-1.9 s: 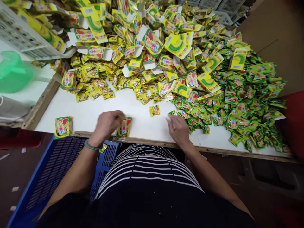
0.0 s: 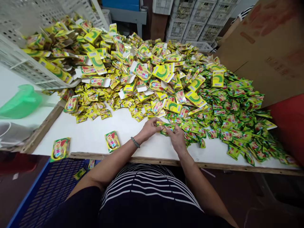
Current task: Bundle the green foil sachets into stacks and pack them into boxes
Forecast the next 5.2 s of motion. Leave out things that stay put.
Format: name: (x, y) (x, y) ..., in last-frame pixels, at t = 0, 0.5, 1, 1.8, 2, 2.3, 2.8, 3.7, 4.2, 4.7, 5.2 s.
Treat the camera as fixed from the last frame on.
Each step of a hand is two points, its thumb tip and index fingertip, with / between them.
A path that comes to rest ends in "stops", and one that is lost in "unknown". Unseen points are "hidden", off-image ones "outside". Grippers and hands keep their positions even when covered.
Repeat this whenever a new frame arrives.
yellow-green watermelon box: (173, 106) (173, 106) (147, 136) (150, 144) (151, 145) (151, 148) (152, 148) (146, 152) stops
stack of green foil sachets: (166, 127) (166, 132) (162, 134) (164, 132) (163, 132) (159, 134) (158, 136) hidden hidden hidden hidden
left hand: (165, 127)/(162, 122) (172, 110)/(179, 102) (150, 134)/(145, 124) (155, 142)/(152, 136) (155, 143)/(153, 136) (156, 147)/(154, 140) (154, 149)/(155, 135) (150, 146)/(148, 137) (148, 146)/(147, 140) (148, 145)/(143, 138) (149, 145)/(143, 138)
right hand: (165, 127)/(166, 126) (167, 132)/(167, 129) (165, 132)/(167, 129) (164, 130)/(164, 127) (162, 131)/(162, 128) (159, 131)/(159, 129) (155, 136)/(158, 134) (151, 140)/(149, 133) (153, 142)/(152, 140) (149, 139)/(150, 141) (148, 141)/(149, 140)

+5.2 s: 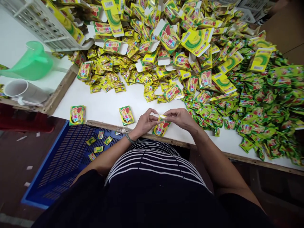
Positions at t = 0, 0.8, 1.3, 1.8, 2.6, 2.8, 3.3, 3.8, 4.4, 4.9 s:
yellow-green watermelon box: (161, 127) (160, 126) (160, 127) (162, 127) (106, 114) stops
stack of green foil sachets: hidden hidden hidden hidden (179, 113) (171, 115) (176, 113) (174, 112) (186, 112) (183, 113)
left hand: (163, 123)/(157, 115) (161, 124)/(160, 116) (160, 123)/(161, 118) (161, 123)/(162, 121) (125, 109)/(124, 106) (133, 98)/(129, 101) (163, 96)/(157, 98) (173, 112)/(166, 104) (186, 110)/(179, 105) (176, 114)/(173, 110)
right hand: (162, 118)/(163, 118) (163, 119)/(161, 120) (164, 123)/(163, 118) (166, 122)/(165, 120) (179, 115)/(177, 113) (170, 114)/(170, 112) (174, 111)/(177, 111) (172, 110)/(176, 110) (185, 109)/(186, 111) (183, 113)/(185, 110)

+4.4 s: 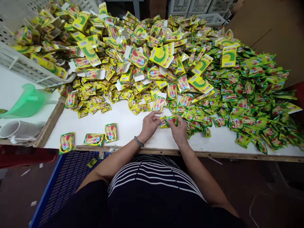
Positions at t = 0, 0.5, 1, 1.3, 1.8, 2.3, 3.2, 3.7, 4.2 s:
yellow-green watermelon box: (160, 103) (160, 103) (160, 103) (160, 103) (159, 101) (159, 122) (152, 136) (148, 139) (145, 138)
stack of green foil sachets: (169, 121) (167, 123) (161, 122) (162, 120) (169, 120) (174, 111) (158, 123) (151, 130) hidden
left hand: (167, 120)/(162, 115) (160, 125)/(157, 121) (158, 121)/(156, 119) (159, 120)/(158, 117) (164, 108)/(156, 104) (160, 122)/(154, 119) (153, 137)/(150, 132) (150, 140)/(149, 133) (144, 137)/(139, 127)
right hand: (167, 119)/(170, 119) (165, 123)/(168, 119) (159, 123)/(165, 120) (162, 120)/(165, 117) (168, 119)/(171, 118) (173, 111)/(176, 108) (155, 126)/(152, 121) (153, 127)/(150, 127) (151, 128)/(152, 124)

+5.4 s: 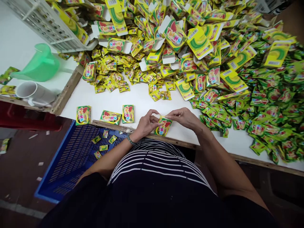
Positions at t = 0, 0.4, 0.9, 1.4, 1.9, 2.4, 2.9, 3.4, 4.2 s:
yellow-green watermelon box: (163, 126) (162, 127) (113, 105) (114, 108) stops
yellow-green watermelon box: (185, 89) (185, 89) (185, 89) (185, 89) (185, 89) (185, 89) (186, 89) (180, 94) (166, 124)
stack of green foil sachets: hidden hidden (193, 104) (182, 110) (180, 110) (177, 111) (183, 110) (182, 110) (173, 112)
left hand: (165, 125)/(158, 116) (164, 124)/(160, 115) (121, 101)/(119, 97) (157, 95)/(153, 93) (167, 108)/(163, 106) (177, 114)/(171, 107) (183, 85)/(181, 79) (179, 94)/(180, 93) (172, 124)/(167, 118)
right hand: (166, 117)/(165, 119) (165, 120)/(160, 119) (192, 107)/(192, 100) (184, 112)/(185, 107) unknown

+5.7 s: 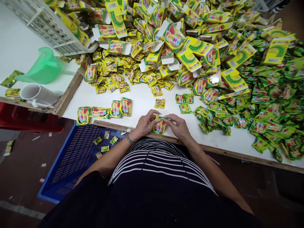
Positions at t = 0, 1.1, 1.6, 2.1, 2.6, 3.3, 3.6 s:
yellow-green watermelon box: (160, 125) (160, 125) (160, 126) (156, 123) (105, 102) (112, 106) (112, 106)
stack of green foil sachets: (185, 108) (185, 108) (185, 108) (185, 108) (181, 108) (176, 106) (173, 110)
small yellow sachet: (160, 103) (160, 103) (160, 103) (160, 103) (160, 103) (165, 107) (171, 109)
left hand: (162, 120)/(159, 115) (163, 121)/(158, 114) (161, 121)/(161, 114) (155, 116)/(156, 113) (125, 94)/(120, 93) (168, 106)/(164, 103) (174, 107)/(166, 107)
right hand: (165, 119)/(163, 119) (162, 115)/(162, 117) (165, 119)/(161, 118) (167, 117)/(163, 115) (179, 110)/(184, 102) (176, 106)/(180, 106) unknown

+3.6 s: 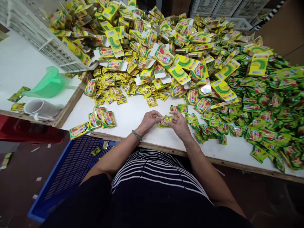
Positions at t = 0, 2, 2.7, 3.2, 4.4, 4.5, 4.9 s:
yellow-green watermelon box: hidden (160, 125) (160, 135) stops
stack of green foil sachets: (166, 121) (182, 115) (164, 122) (162, 128) hidden hidden hidden
left hand: (166, 118)/(160, 118) (162, 122)/(161, 119) (164, 135)/(162, 128) (164, 134)/(162, 130) (161, 132)/(161, 129) (161, 132)/(160, 129) (161, 133)/(155, 125)

